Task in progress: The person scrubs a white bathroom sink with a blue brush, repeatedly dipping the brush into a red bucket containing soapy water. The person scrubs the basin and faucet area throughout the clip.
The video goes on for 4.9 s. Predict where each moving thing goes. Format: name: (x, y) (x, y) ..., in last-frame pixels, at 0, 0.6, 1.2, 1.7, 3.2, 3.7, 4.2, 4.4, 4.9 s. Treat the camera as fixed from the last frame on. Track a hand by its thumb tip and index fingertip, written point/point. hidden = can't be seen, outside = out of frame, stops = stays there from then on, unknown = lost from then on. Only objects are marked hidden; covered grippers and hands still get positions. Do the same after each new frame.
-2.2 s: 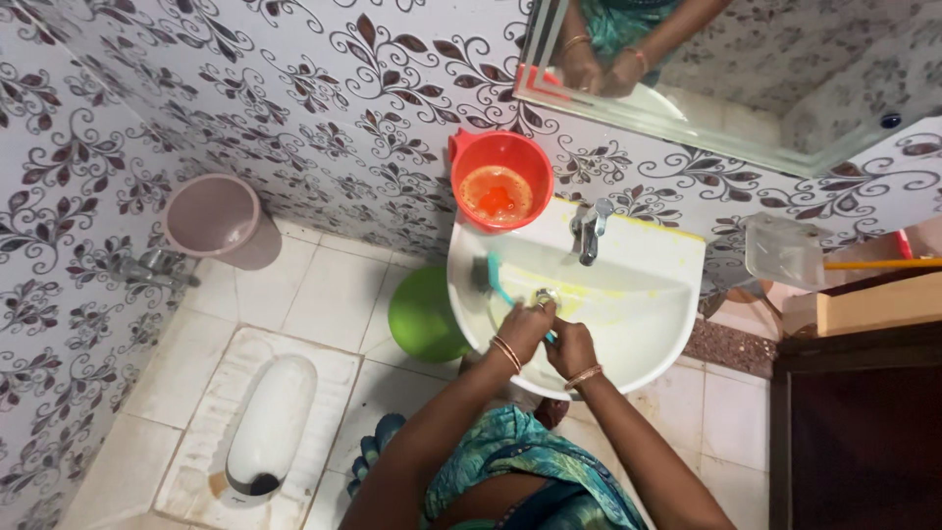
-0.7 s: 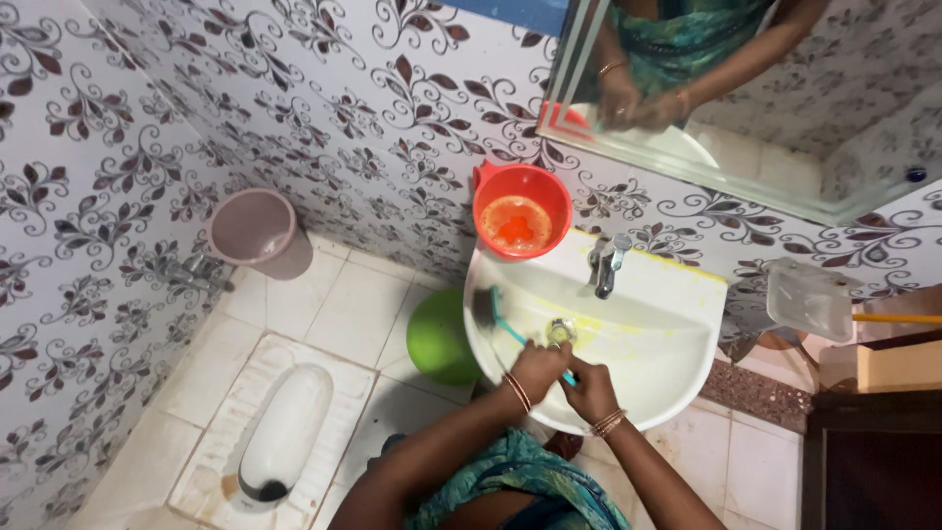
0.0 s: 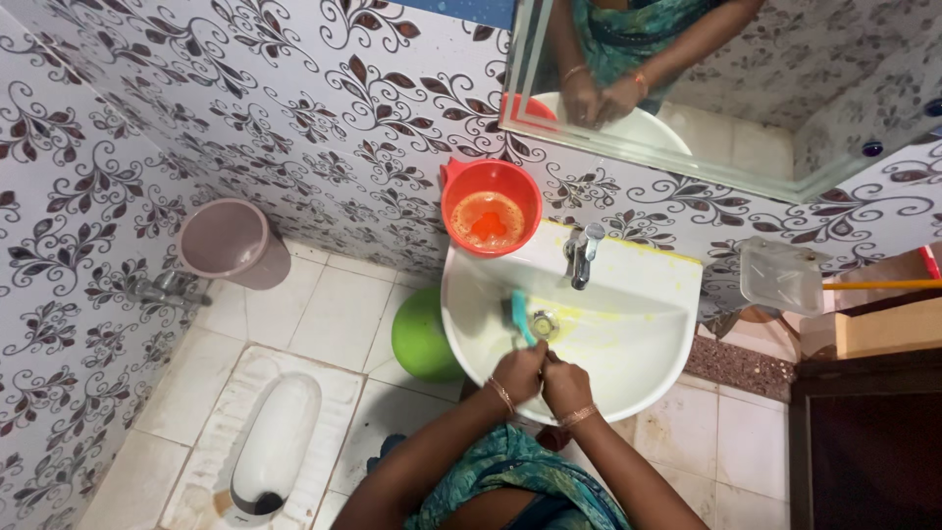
turquoise scrub brush: (527, 334) (551, 349) (574, 394) (527, 370) (533, 365) (538, 376) (528, 393) (519, 360) (516, 376)
left hand: (541, 374)/(547, 358) (564, 385)/(567, 366) (569, 408)/(571, 384) (557, 398)/(555, 368) (556, 394)/(561, 381) (563, 406)/(569, 389) (555, 432)/(557, 412) (543, 385)/(544, 376) (552, 428)/(552, 396)
right hand: (552, 381)/(547, 374) (569, 386)/(568, 389) (579, 399)/(574, 389) (573, 393)/(560, 381) (571, 402)/(566, 398) (580, 416)/(574, 411) (567, 439)/(566, 436) (552, 403)/(552, 402) (559, 424)/(564, 422)

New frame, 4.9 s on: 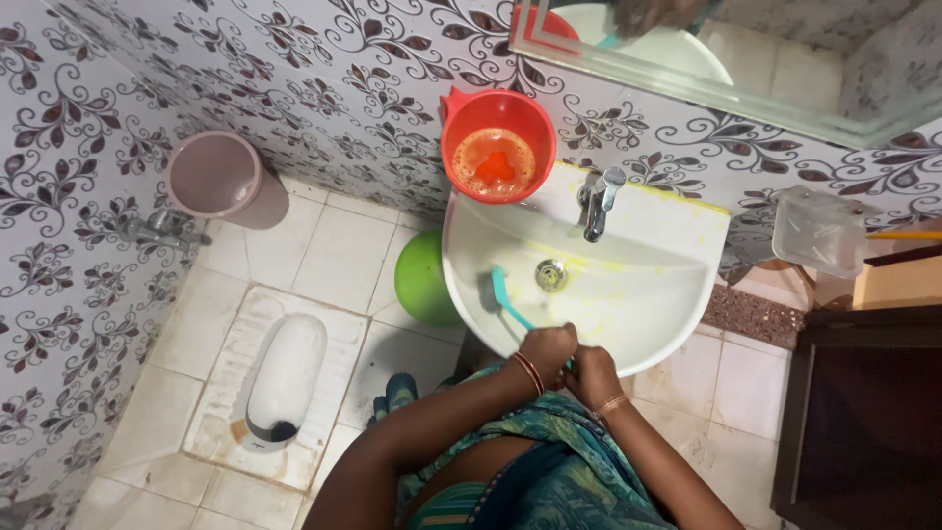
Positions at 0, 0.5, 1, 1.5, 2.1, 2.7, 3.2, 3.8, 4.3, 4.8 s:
turquoise scrub brush: (524, 321) (522, 333) (513, 319) (505, 281) (503, 268) (504, 270) (515, 295) (558, 280) (595, 333) (654, 319)
left hand: (560, 372)/(561, 341) (570, 374)/(569, 350) (564, 354)/(574, 351) (554, 314)/(554, 301) (549, 297)/(549, 278) (543, 297)/(544, 286) (538, 336)/(546, 320) (581, 327)/(583, 303) (619, 376)/(624, 350) (633, 377)/(645, 340)
right hand: (567, 368)/(571, 366) (574, 375)/(574, 364) (561, 356)/(562, 345) (547, 325)/(550, 315) (554, 306)/(552, 286) (548, 311)/(543, 283) (548, 343)/(544, 319) (590, 325)/(577, 309) (628, 373)/(618, 362) (641, 364)/(642, 356)

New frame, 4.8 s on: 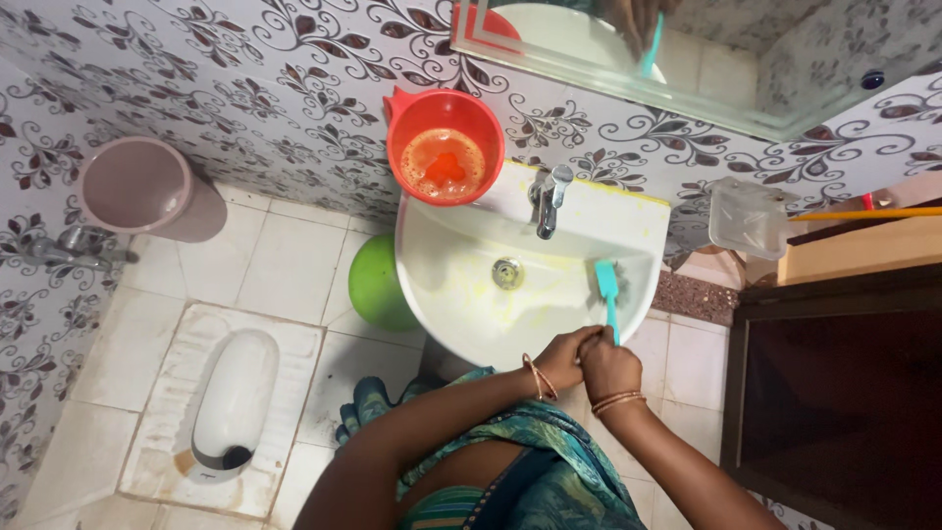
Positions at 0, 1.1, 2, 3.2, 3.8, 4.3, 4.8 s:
turquoise scrub brush: (611, 306) (616, 338) hidden (534, 295) (471, 147) (462, 143) (456, 151)
left hand: (594, 364)/(603, 327) (620, 401)/(634, 359) (626, 322)/(621, 310) (552, 309)/(546, 300) (465, 151)/(469, 138) (466, 155)/(469, 139) (463, 167)/(467, 145)
right hand: (601, 351)/(601, 343) (644, 381)/(636, 365) (623, 322)/(620, 314) (577, 322)/(560, 305) (475, 162)/(468, 144) (477, 166)/(466, 147) (479, 190)/(467, 165)

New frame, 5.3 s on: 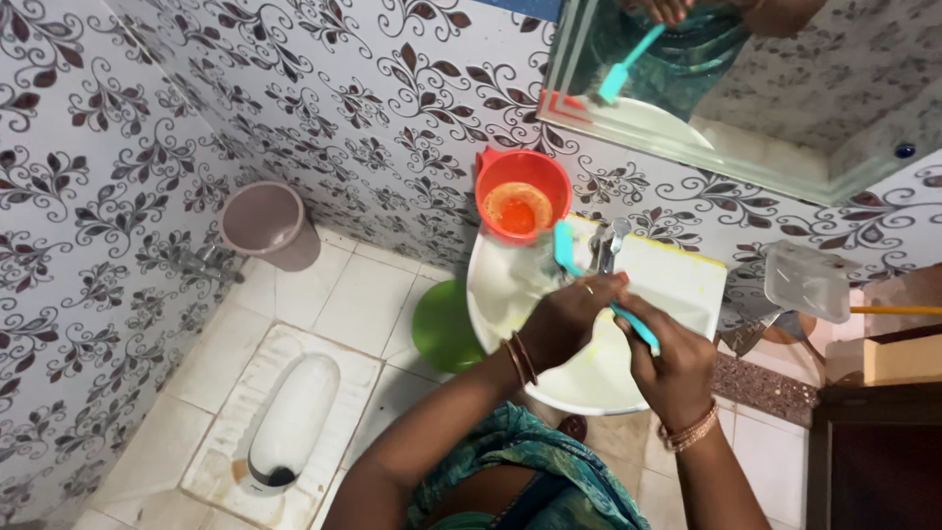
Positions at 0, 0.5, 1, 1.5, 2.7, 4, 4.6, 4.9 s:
turquoise scrub brush: (589, 281) (508, 297) (511, 315) (527, 322) (531, 329) (585, 349) (590, 356) (621, 375)
left hand: (591, 307)/(619, 282) (521, 321)/(530, 299) (526, 345)/(524, 340) (543, 346)/(543, 348) (563, 349)/(563, 349) (574, 349)/(575, 342) (584, 360)/(591, 353) (609, 375)/(616, 353)
right hand: (623, 324)/(625, 301) (532, 328)/(535, 312) (524, 348)/(529, 345) (544, 360)/(541, 347) (574, 358)/(564, 344) (584, 345)/(576, 344) (580, 361)/(582, 353) (608, 350)/(611, 350)

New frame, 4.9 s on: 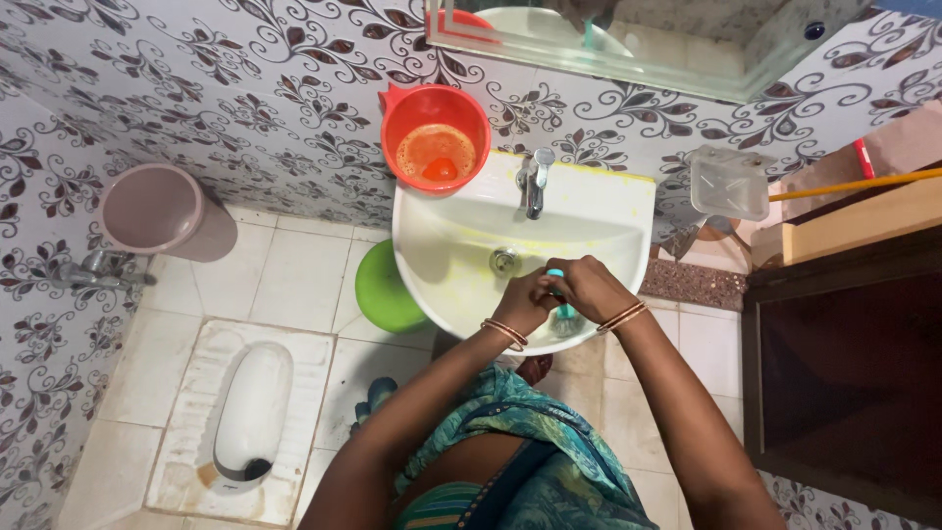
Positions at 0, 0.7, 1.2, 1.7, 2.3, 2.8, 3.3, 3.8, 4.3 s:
turquoise scrub brush: (562, 300) (585, 286) (575, 280) (562, 262) (554, 256) (572, 248) (579, 249) (458, 234) (516, 238)
left hand: (553, 302)/(556, 278) (545, 306)/(562, 277) (561, 313)/(571, 277) (578, 303)/(573, 268) (571, 314)/(565, 268) (594, 311)/(595, 262) (598, 297)/(598, 260) (495, 297)/(475, 244) (551, 308)/(542, 251)
right hand: (546, 279)/(549, 278) (541, 309)/(544, 299) (566, 314)/(558, 298) (580, 297)/(569, 293) (571, 300)/(568, 296) (605, 293)/(591, 293) (603, 283)/(591, 282) (496, 272)/(490, 272) (561, 279)/(544, 276)

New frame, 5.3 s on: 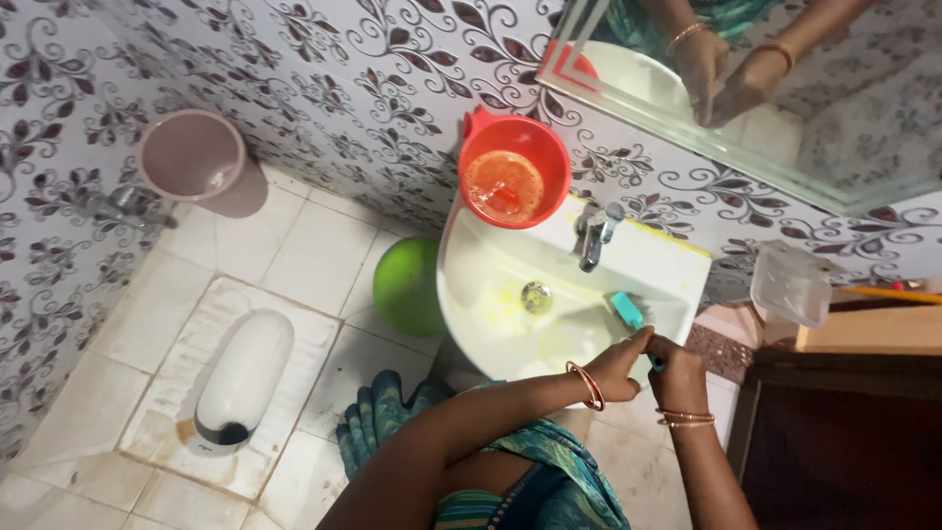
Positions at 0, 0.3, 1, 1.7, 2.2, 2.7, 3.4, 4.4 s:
turquoise scrub brush: (637, 327) (589, 355) (543, 345) (523, 329) (521, 337) (530, 339) (569, 346) (560, 328)
left hand: (632, 381)/(647, 326) (607, 403)/(622, 350) (574, 386)/(570, 355) (561, 350)/(561, 342) (548, 354)/(547, 348) (551, 350)/(551, 344) (558, 355)/(559, 334) (562, 330)/(573, 319)
right hand: (658, 361)/(643, 341) (622, 381)/(616, 360) (572, 369)/(573, 352) (561, 352)/(558, 345) (555, 358)/(550, 355) (556, 355)/(554, 347) (567, 349)/(560, 347) (566, 331)/(557, 322)

